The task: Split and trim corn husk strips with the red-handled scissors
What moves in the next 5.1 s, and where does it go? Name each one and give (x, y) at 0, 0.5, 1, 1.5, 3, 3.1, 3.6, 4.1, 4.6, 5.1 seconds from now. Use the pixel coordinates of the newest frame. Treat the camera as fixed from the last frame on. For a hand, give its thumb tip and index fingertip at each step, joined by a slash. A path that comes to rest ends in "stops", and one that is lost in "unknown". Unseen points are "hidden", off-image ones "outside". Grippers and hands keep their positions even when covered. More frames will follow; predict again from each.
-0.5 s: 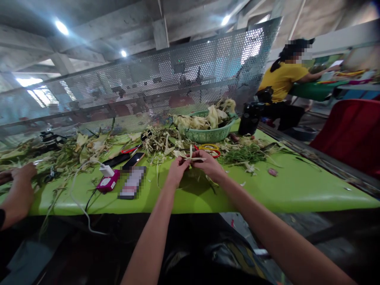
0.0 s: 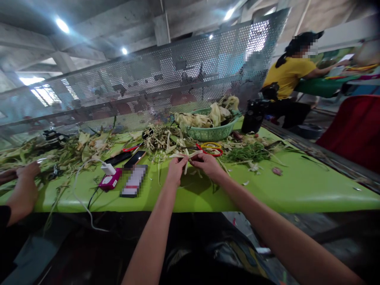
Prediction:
left hand: (190, 157)/(188, 158) (187, 157)/(185, 159) (190, 159)/(186, 158) (186, 157)/(183, 157) (189, 159)/(186, 154) (190, 159)/(187, 155) (192, 162)/(192, 157) (195, 163)/(194, 161) (189, 159)/(190, 162) (190, 165)/(192, 164)
right hand: (190, 163)/(190, 162) (189, 164)/(190, 164) (194, 155)/(195, 160) (192, 165)/(184, 161) (194, 162)/(189, 159) (194, 163)/(188, 160) (193, 160)/(190, 160) (193, 157)/(198, 158) (194, 156)/(193, 156) (192, 162)/(188, 162)

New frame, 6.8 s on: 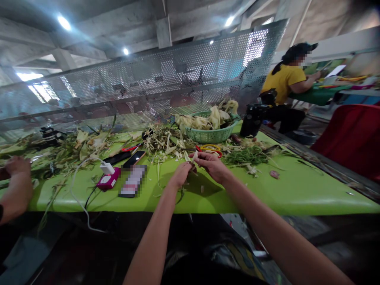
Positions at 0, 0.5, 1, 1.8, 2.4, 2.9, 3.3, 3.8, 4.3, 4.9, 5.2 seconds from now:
left hand: (194, 163)/(196, 171) (193, 164)/(194, 173) (193, 164)/(194, 171) (189, 166)/(189, 160) (191, 164)/(191, 161) (192, 162)/(191, 160) (191, 161)/(190, 158) (200, 168)/(196, 162) (190, 158)/(188, 162) (185, 160)/(188, 159) (189, 163)/(189, 159)

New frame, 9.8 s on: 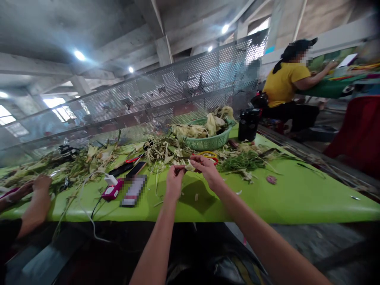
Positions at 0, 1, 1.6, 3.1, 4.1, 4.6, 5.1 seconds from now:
knotted corn husk strips: (188, 166) (187, 168) (184, 168) (187, 177) (179, 170) (175, 158) (182, 153)
left hand: (184, 168)/(183, 167) (186, 175)/(186, 174) (185, 177)/(183, 169) (187, 183)/(189, 186) (178, 178)/(182, 175) (177, 160)/(180, 165) (184, 154)/(188, 159)
right hand: (192, 162)/(190, 159) (195, 161)/(196, 162) (188, 166)/(190, 168) (185, 170)/(187, 171) (183, 165)/(187, 170) (175, 154)/(177, 157) (180, 145)/(182, 147)

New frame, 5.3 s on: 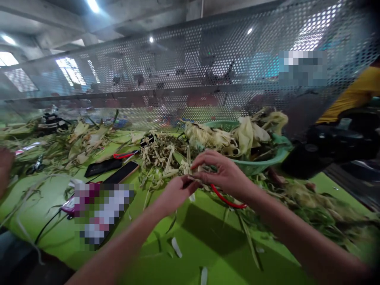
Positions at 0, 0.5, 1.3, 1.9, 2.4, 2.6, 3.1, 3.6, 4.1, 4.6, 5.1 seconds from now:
knotted corn husk strips: (191, 177) (194, 178) (200, 180) (187, 171) (187, 171) (187, 171) (187, 175) (188, 173) stops
left hand: (199, 183)/(200, 188) (203, 185)/(203, 188) (207, 188)/(205, 194) (189, 173)/(192, 183) (189, 172)/(192, 182) (188, 173)/(188, 178) (190, 175)/(188, 179) (189, 175)/(191, 178) (191, 176)/(188, 173) (188, 173)/(188, 175) (189, 173)/(188, 181)
right hand: (195, 173)/(193, 170) (198, 176)/(200, 177) (198, 170)/(200, 173) (196, 174)/(201, 180) (196, 174)/(201, 180) (196, 174)/(200, 179) (198, 173)/(203, 178) (201, 170)/(202, 174) (194, 180)/(188, 177) (190, 181)/(193, 188) (191, 181)/(193, 188)

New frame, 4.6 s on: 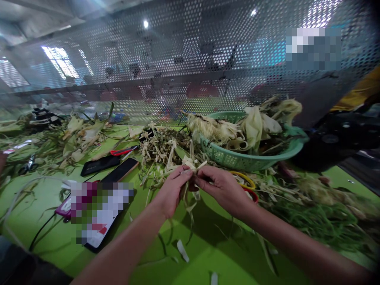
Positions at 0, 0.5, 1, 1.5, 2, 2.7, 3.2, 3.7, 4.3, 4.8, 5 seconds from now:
knotted corn husk strips: (191, 168) (192, 169) (190, 169) (193, 169) (196, 169) (195, 170) (197, 173) (194, 176) (199, 179) (196, 170) (193, 170)
left hand: (194, 171)/(194, 172) (194, 171)/(193, 179) (192, 170)/(191, 177) (193, 177)/(193, 170) (198, 176)/(198, 179) (194, 173)/(194, 181) (203, 179)/(201, 183) (199, 178)/(197, 181) (205, 183)/(206, 185) (197, 176)/(199, 174) (196, 175)/(196, 175)
right hand: (195, 179)/(200, 186) (197, 179)/(200, 187) (200, 175)/(202, 182) (200, 173)/(200, 179) (202, 168)/(205, 175) (199, 172)/(201, 176) (199, 169)/(202, 176) (200, 176)/(195, 174) (201, 171)/(203, 174) (204, 170)/(203, 166) (202, 175)/(201, 175)

